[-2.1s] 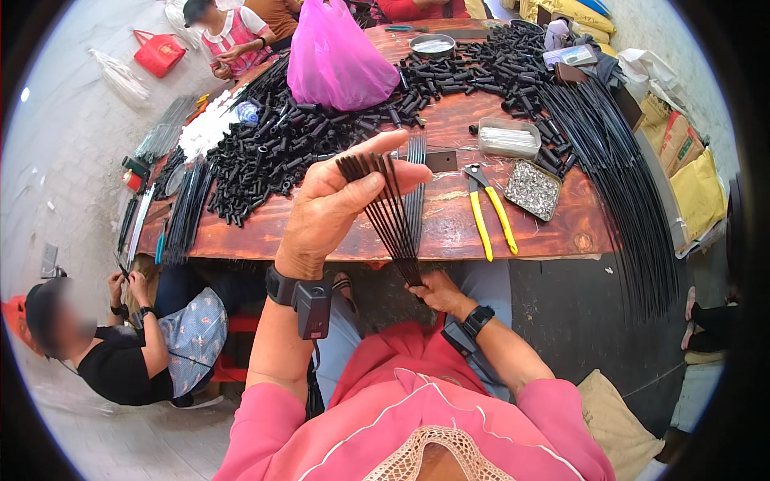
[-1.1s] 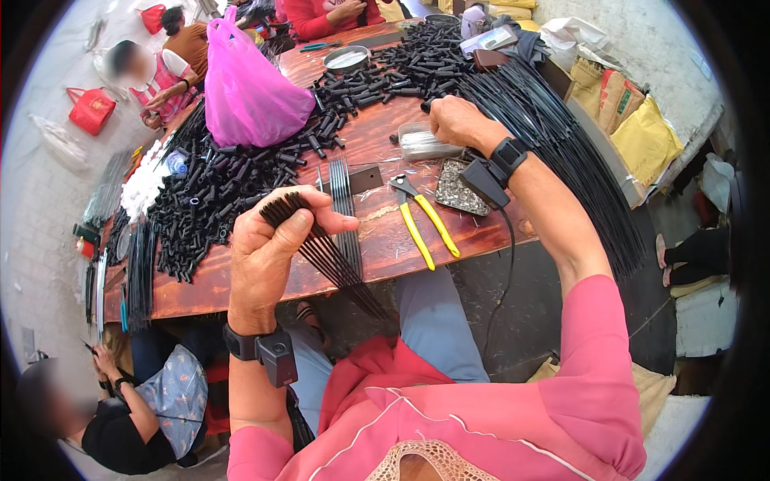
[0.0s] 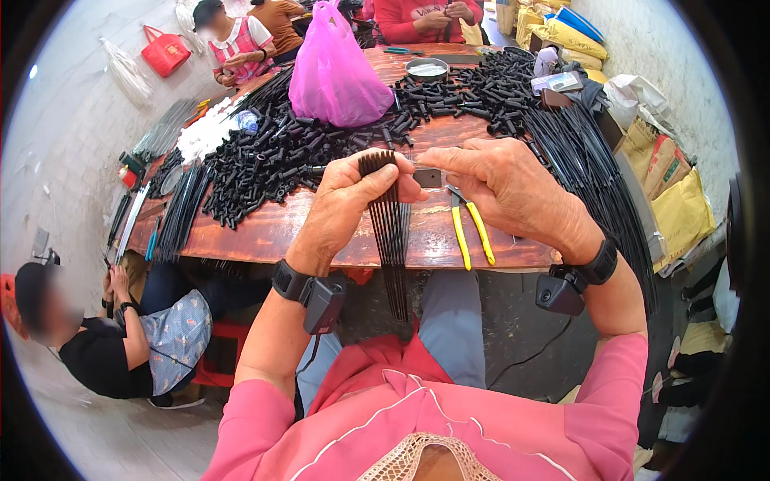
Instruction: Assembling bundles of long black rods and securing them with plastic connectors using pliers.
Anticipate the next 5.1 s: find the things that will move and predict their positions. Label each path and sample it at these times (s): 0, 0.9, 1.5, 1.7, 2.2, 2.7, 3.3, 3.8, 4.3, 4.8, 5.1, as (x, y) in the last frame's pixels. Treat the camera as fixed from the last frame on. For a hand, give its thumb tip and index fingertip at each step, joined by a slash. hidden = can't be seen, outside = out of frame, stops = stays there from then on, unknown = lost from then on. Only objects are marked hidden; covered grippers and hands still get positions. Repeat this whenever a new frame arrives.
bundle of long black rods: (391, 240) (387, 241) (390, 242) (391, 241) (394, 242) (399, 241) (401, 240) (406, 241) (408, 241) (402, 236) (399, 230)
left hand: (393, 165)/(408, 167) (395, 166)/(410, 173) (399, 168)/(412, 175) (403, 169)/(416, 175) (413, 175)/(429, 169) (416, 184)/(428, 165) (416, 179)/(425, 169) (420, 171)/(425, 168) (426, 171)/(431, 170) (409, 166)/(419, 169) (419, 170)/(426, 175)
right hand: (458, 179)/(428, 158) (461, 176)/(421, 152) (461, 169)/(421, 154) (462, 168)/(432, 162) (453, 150)/(427, 145) (451, 159)/(431, 152) (439, 156)/(426, 149) (446, 154)/(430, 147) (452, 152)/(429, 139) (457, 188)/(453, 173) (399, 272)/(410, 253)

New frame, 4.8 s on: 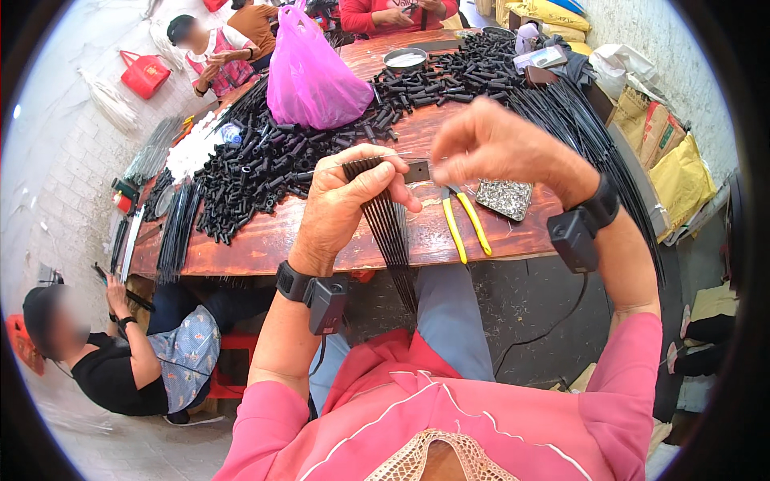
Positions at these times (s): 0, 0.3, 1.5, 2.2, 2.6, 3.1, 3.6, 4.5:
bundle of long black rods: (390, 238) (388, 231) (394, 264) hidden hidden hidden hidden hidden
thin metal wire: (379, 159) (380, 162) (329, 294) hidden hidden hidden hidden hidden
thin metal wire: hidden hidden hidden (423, 156) (408, 158) (405, 158) (407, 157) (400, 155)
left hand: (389, 165)/(401, 166) (399, 168)/(408, 173) (409, 215)/(399, 176) unknown
right hand: (443, 182)/(439, 166) (395, 272)/(406, 251) (495, 132)/(497, 132) (456, 147)/(446, 147) (431, 165)/(408, 154) (428, 165)/(405, 156) (430, 152)/(414, 149) (409, 148)/(409, 141)

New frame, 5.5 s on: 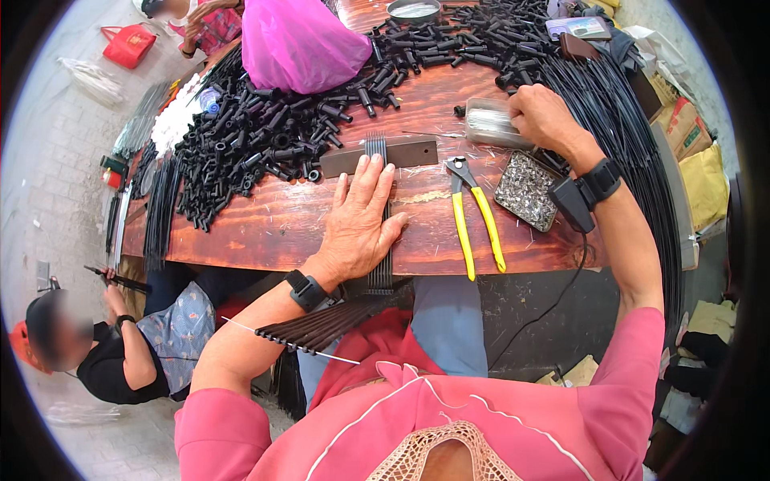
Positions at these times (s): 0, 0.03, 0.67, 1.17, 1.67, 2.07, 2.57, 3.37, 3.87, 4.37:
thin metal wire: (290, 344) (290, 345) (289, 362) (287, 376) hidden hidden hidden (297, 377) hidden hidden
thin metal wire: hidden hidden (405, 134) (395, 136) (396, 135) (396, 135) (396, 133) (393, 133) (385, 135) (377, 137)
right hand: (520, 115)/(520, 115) (522, 115)/(519, 114) (433, 137)/(411, 128) (430, 136)/(403, 126) (431, 132)/(403, 126) (436, 129)/(404, 124) (438, 129)/(406, 123) (434, 128)/(400, 123) (424, 128)/(391, 124) (415, 127)/(389, 124)

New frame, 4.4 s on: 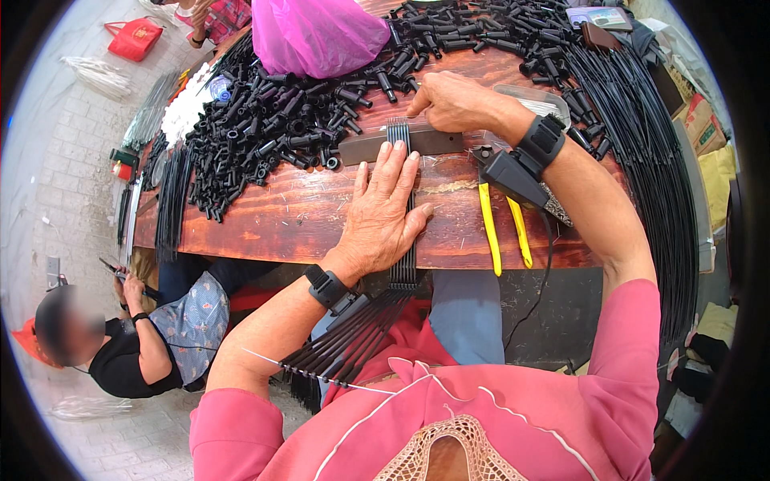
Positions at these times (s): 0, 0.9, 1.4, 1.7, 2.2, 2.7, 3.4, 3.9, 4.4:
bundle of long black rods: hidden (389, 288) (384, 244) (352, 357) (325, 307) (348, 278) (325, 296) (320, 294) (321, 307)
thin metal wire: hidden (348, 298) (359, 358) (370, 408) (371, 326) hidden hidden hidden hidden
thin metal wire: (399, 123) hidden hidden (371, 402) (361, 320) hidden hidden hidden hidden
right hand: (440, 113)/(411, 110) (406, 316)/(381, 283) (290, 267)/(335, 225) (163, 283)/(208, 242) (376, 324)/(373, 306) (326, 297)/(343, 255) (329, 350)/(338, 335) (325, 336)/(337, 320) (323, 338)/(333, 331)

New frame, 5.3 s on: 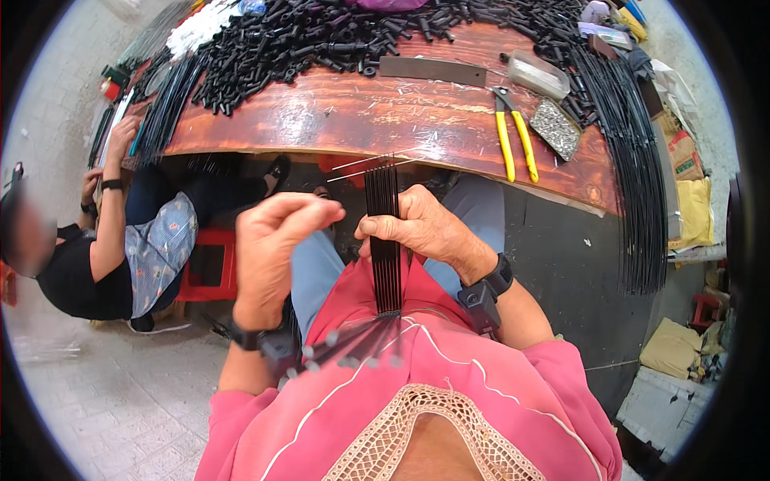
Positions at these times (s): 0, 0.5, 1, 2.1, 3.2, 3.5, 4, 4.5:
bundle of long black rods: (386, 271) (379, 286) (381, 288) (392, 272) (390, 279) stops
thin metal wire: (363, 160) (344, 170) (354, 170) (368, 172) (370, 174) (370, 174) (374, 174) (368, 164)
thin metal wire: (368, 171) (354, 181) (368, 179) (378, 179) (378, 182) (377, 182) (383, 181) (378, 173)
black plastic connector: hidden hidden hidden hidden hidden hidden (357, 88) (331, 152)
left hand: (321, 210)/(329, 198) (336, 202)/(344, 192) (312, 181)/(324, 169) (338, 62)/(343, 47) (320, 67)/(321, 58) (348, 68)/(333, 66) (355, 92)/(352, 84) (323, 149)/(328, 130)
right hand: (362, 224)/(363, 238) (346, 232)/(345, 244) (351, 233)/(349, 249) (370, 226)/(363, 239) (368, 228)/(361, 245) (367, 231)/(361, 244) (368, 233)/(363, 244) (365, 224)/(356, 237)

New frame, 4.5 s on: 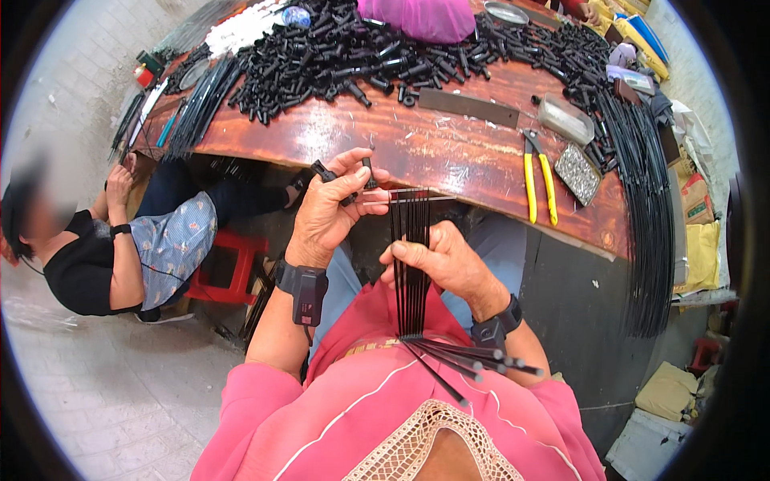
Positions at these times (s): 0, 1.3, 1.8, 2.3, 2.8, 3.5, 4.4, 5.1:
black plastic connector: (368, 174) (384, 186) (381, 184) (387, 187) (385, 188) (371, 185) (375, 197) (374, 200)
black plastic connector: (327, 176) (336, 181) (331, 181) (335, 179) (324, 198) (326, 202) (336, 214) (338, 214)
left hand: (361, 170)/(367, 152) (371, 182)/(383, 163) (371, 186)/(381, 160) (375, 192)/(382, 159) (369, 212)/(378, 166) (370, 191)/(371, 180) (361, 203)/(367, 193) (359, 205)/(368, 180)
right hand: (395, 247)/(384, 258) (392, 245)/(385, 264) (395, 247)/(386, 263) (395, 250)/(386, 264) (394, 245)/(390, 260) (392, 224)/(400, 240) (394, 236)/(397, 250) (388, 240)/(393, 250)

